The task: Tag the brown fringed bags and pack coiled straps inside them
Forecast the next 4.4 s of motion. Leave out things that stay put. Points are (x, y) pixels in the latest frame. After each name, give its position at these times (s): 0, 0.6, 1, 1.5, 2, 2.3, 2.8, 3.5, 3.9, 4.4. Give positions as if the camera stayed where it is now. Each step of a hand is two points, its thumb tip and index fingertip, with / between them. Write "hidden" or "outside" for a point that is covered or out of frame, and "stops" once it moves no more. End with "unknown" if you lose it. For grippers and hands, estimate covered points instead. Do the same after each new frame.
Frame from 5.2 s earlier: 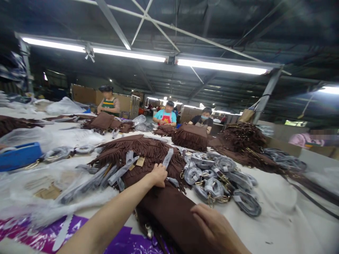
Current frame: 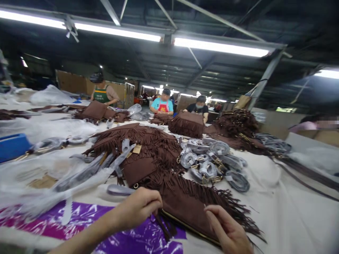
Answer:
brown fringed zipper bag: (192, 207) (192, 207) (215, 217) (215, 208) (206, 203) (210, 205) (212, 207) (210, 203) stops
thin plastic tag fastener: (204, 207) (195, 201) (236, 204) (207, 224) (184, 199) (185, 196) (186, 198) (181, 193) (180, 191) hidden
left hand: (160, 203)/(160, 214) (207, 175)/(216, 178) (195, 226)/(196, 210) (190, 183)/(188, 189) (183, 180)/(182, 185) (182, 182)/(190, 181) (179, 194)/(176, 192) (175, 190)/(181, 191) (174, 190)/(182, 192) (174, 192)/(181, 194)
right hand: (206, 208)/(204, 211) (201, 202)/(197, 203) (242, 208)/(238, 206) (214, 231)/(207, 228) (186, 198)/(185, 203) (186, 197)/(185, 201) (187, 199)/(186, 203) (184, 197)/(182, 203) (180, 195)/(181, 193) (179, 195)/(180, 197)

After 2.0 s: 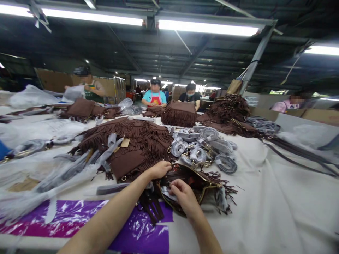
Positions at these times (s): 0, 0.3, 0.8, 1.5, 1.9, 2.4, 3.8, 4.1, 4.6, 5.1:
brown fringed zipper bag: (192, 187) (193, 189) (194, 190) (193, 187) (192, 187) (192, 189) (195, 191) (195, 189) (199, 191) (200, 186)
coiled strap in gray wrap with gold clasps: (198, 156) (198, 156) (198, 156) (198, 156) (198, 156) (198, 156) (198, 156) (198, 156) (198, 156) (191, 159)
thin plastic tag fastener: (170, 186) (170, 183) (172, 184) (168, 181) (167, 179) hidden hidden hidden hidden hidden
left hand: (171, 168)/(171, 173) (169, 170)/(177, 168) (167, 181)/(164, 180) (163, 178)/(168, 179) (161, 178)/(170, 179) (161, 180)/(168, 181) (163, 182)/(165, 183) (164, 178)/(165, 181) (185, 156)/(190, 159) (188, 152)/(193, 146)
right hand: (172, 185)/(172, 189) (171, 184)/(172, 187) (172, 185)/(173, 189) (170, 184)/(170, 189) (167, 182)/(168, 180) (166, 183)/(167, 185) (166, 183)/(169, 188) (167, 179)/(167, 181) (170, 181)/(171, 184) (169, 182)/(169, 186)

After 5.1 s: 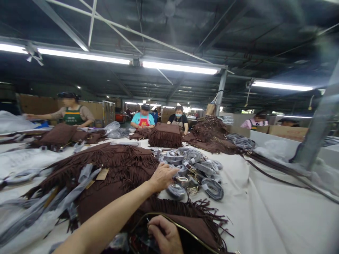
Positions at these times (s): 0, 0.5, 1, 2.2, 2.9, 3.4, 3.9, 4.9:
brown fringed zipper bag: (183, 229) (182, 238) (186, 237) (185, 238) (183, 240) (183, 240) (183, 240) (173, 245)
coiled strap in gray wrap with gold clasps: (176, 189) (131, 202) (135, 202) (134, 214) (124, 218) (123, 219) (125, 219) (130, 217)
thin plastic tag fastener: hidden hidden hidden (148, 220) (150, 226) (149, 228) (150, 227) hidden
left hand: (172, 182)/(177, 173) (136, 216)/(141, 212) (142, 218)/(148, 216) (143, 214)/(143, 221) (150, 223)/(148, 223) (148, 230)/(148, 224) (148, 233)/(148, 226) (123, 203)/(128, 203)
right hand: (148, 227)/(148, 233) (150, 222)/(152, 235) (147, 222)/(148, 233) (147, 225)/(153, 231) (156, 230)/(156, 225) (153, 229)/(151, 232) (153, 231)/(150, 237) (180, 222)/(179, 228)

